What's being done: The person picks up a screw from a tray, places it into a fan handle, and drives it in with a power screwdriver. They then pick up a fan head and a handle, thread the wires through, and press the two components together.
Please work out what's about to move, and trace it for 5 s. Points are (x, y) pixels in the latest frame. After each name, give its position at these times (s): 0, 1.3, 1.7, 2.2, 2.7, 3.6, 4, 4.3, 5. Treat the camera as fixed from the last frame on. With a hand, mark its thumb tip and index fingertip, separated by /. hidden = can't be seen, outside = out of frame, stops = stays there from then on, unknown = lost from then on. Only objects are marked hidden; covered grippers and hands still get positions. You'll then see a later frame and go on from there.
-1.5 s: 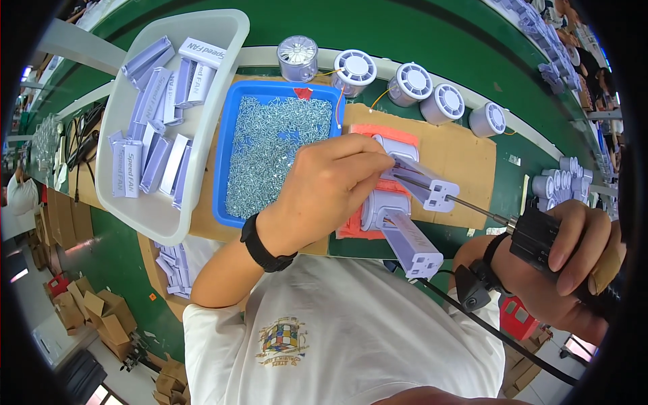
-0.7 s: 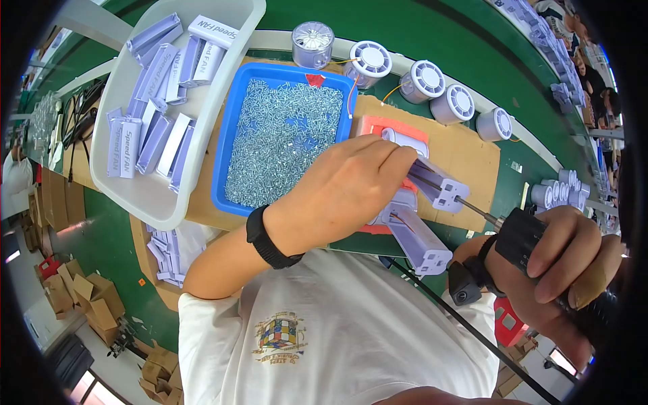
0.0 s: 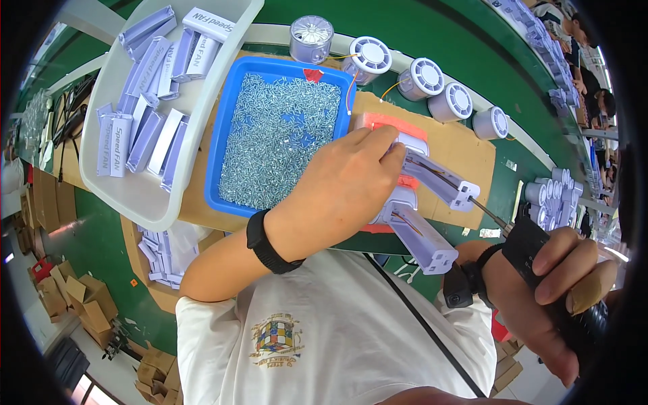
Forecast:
black power screwdriver: (549, 271) (553, 288) (556, 281) (562, 278) (562, 256) (561, 262) (558, 267) (557, 268) (553, 259)
small silver screw: hidden hidden hidden (353, 154) (400, 161) (403, 163) hidden hidden hidden
left hand: (380, 175)/(394, 153) (364, 168)/(375, 150) (303, 175)/(302, 174) (352, 160)/(352, 152) (388, 163)/(395, 154) (388, 164)/(398, 157) (390, 167)/(402, 159) (386, 165)/(399, 151) (385, 167)/(392, 149)

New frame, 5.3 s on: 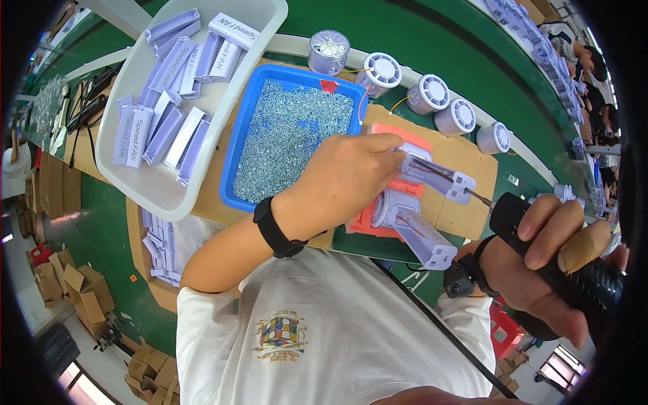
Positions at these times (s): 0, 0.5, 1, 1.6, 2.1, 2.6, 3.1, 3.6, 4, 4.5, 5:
black power screwdriver: (547, 248) (549, 283) (552, 288) (547, 273) (545, 275) (552, 270) (556, 264) (556, 256) (550, 262) (545, 260) (541, 255)
small silver screw: hidden hidden hidden (394, 145) (391, 145) (412, 173) (415, 178) (416, 180) hidden hidden hidden
left hand: (391, 174)/(399, 157) (378, 173)/(382, 163) (324, 186)/(325, 182) (389, 155)/(390, 150) (382, 147)/(388, 139) (396, 176)/(408, 166) (393, 177)/(406, 170) (396, 183)/(409, 174) (393, 183)/(406, 159) stops

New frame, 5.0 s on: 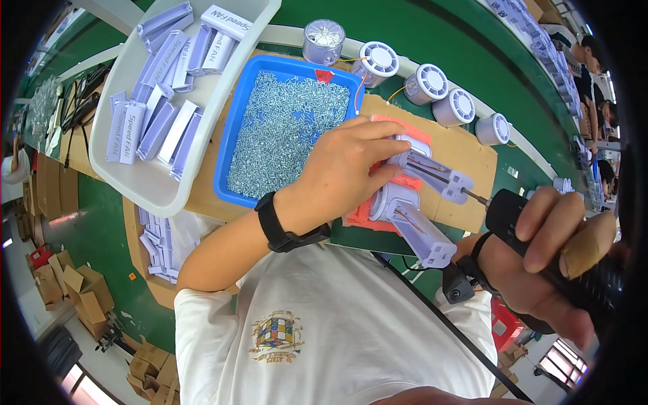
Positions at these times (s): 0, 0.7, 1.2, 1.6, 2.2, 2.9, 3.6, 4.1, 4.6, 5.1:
black power screwdriver: (545, 248) (542, 314) (462, 204) (509, 227) stops
assembled lavender fan: (429, 170) (420, 161) (420, 161) (420, 161) (477, 28) (455, 40) (480, 58) stops
assembled lavender fan: (413, 224) (413, 224) (413, 224) (413, 224) (499, 54) (479, 49) (503, 70) stops
round lavender fan head: (492, 130) (492, 130) (492, 130) (492, 130) (492, 130) (492, 130) (492, 130) (492, 130) (492, 126) (466, 210)
lavender fan handle: (227, 22) (227, 22) (227, 22) (227, 22) (227, 22) (232, 28) (289, 89) (482, 212) (503, 233) (495, 248)
left hand: (393, 173)/(404, 148) (387, 168)/(397, 138) (362, 214)/(381, 185) (360, 216)/(374, 181) (344, 220)/(353, 187) (223, 26)/(222, 7) (261, 108)/(267, 60) (451, 241)/(470, 224) (481, 135)/(488, 113) (432, 240)/(495, 181)
right hand: (553, 362)/(606, 259) (518, 322)/(568, 294) (471, 211)/(473, 186) (434, 242)/(453, 213) (512, 17)/(522, 25) (480, 64)/(494, 44) (424, 187)/(456, 136) (490, 210)/(479, 166) (500, 242)/(511, 217) (501, 266)/(519, 238)

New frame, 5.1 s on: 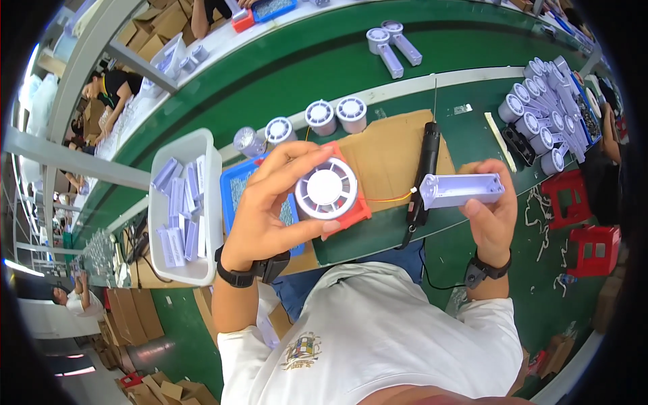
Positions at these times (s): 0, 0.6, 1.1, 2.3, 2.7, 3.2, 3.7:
round lavender fan head: (326, 188) (310, 214) (309, 228) (304, 250) (305, 249) (310, 229) (316, 164)
lavender fan handle: (462, 189) (429, 201) (380, 254) (354, 291) (351, 282) (375, 232) (333, 139)
left hand: (336, 222)/(337, 153) (323, 245)/(318, 181) (325, 256)/(309, 198) (334, 292)/(312, 244) (332, 289)/(320, 239) (342, 278)/(298, 206) (333, 229)/(329, 209)
right hand: (468, 202)/(479, 161) (439, 212)/(440, 165) (370, 267)/(380, 232) (339, 270)/(316, 240) (338, 267)/(320, 237) (332, 253)/(329, 204) (340, 175)/(329, 140)

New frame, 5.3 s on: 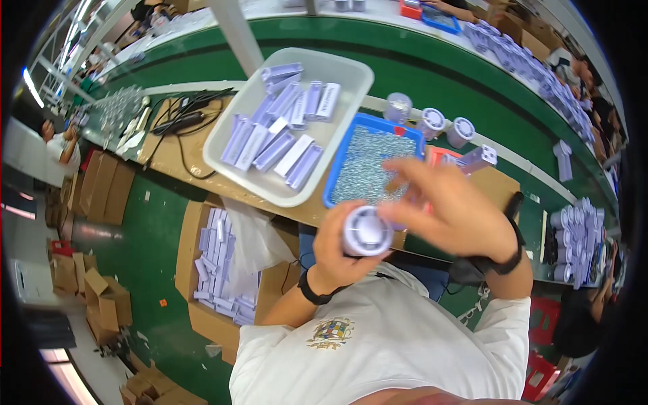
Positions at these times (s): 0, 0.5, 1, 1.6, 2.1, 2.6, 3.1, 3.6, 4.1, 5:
round lavender fan head: (367, 231) (253, 262) (292, 255) (341, 227) (363, 214) (370, 215) (391, 208) (401, 207) (394, 218) (410, 232)
lavender fan handle: (304, 167) (307, 172) (348, 170) (420, 194) (454, 229) (450, 234) (443, 242) (447, 244) (445, 248) (449, 272)
left hand: (384, 253)/(361, 209) (282, 284)/(250, 232) (316, 291)/(309, 215) (331, 269)/(353, 194) (372, 254)/(375, 189) (382, 250)/(376, 182) (390, 236)/(378, 170) (400, 245)/(391, 195) (400, 258)/(400, 210) (402, 286)/(420, 225)
right hand: (382, 213)/(393, 172) (315, 154)/(315, 146) (360, 153)/(365, 147) (433, 210)/(426, 194) (460, 247)/(452, 222) (450, 254)/(446, 227) (427, 262)/(444, 230) (421, 262)/(445, 229) (412, 273)/(441, 233) (415, 264)/(428, 223)

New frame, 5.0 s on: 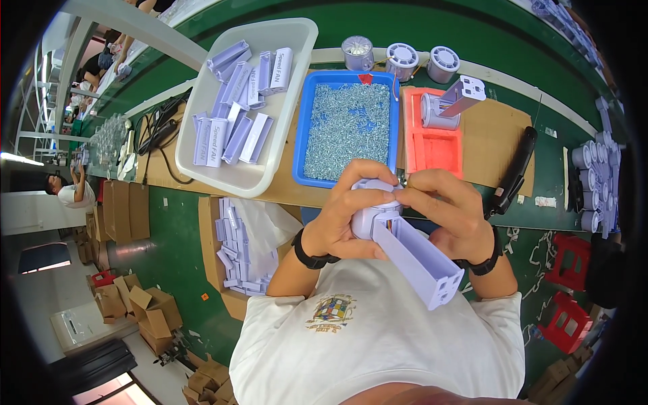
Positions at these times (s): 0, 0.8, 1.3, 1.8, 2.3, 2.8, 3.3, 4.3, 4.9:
black power screwdriver: (515, 170) (515, 170) (517, 176) (613, 242) (610, 229) (605, 215) (598, 200) (597, 196) (593, 209)
round lavender fan head: (373, 208) (436, 155) (438, 153) (438, 153) (438, 153) (438, 153) (438, 153) (438, 153) (447, 153)
lavender fan handle: (418, 260) (462, 162) (467, 158) stops
small silver screw: hidden hidden hidden (384, 143) (400, 146) (419, 152) (439, 159) (445, 159) hidden
left hand: (382, 265)/(391, 193) (408, 176)/(408, 164) (355, 161)/(357, 158) (381, 145)/(384, 141) (394, 150)/(394, 142) (426, 160)/(427, 154) (433, 164)/(430, 156) (438, 165)/(433, 161) (439, 170)/(440, 154)
right hand: (397, 237)/(399, 190) (446, 177)/(439, 138) (523, 172)/(512, 159) unknown

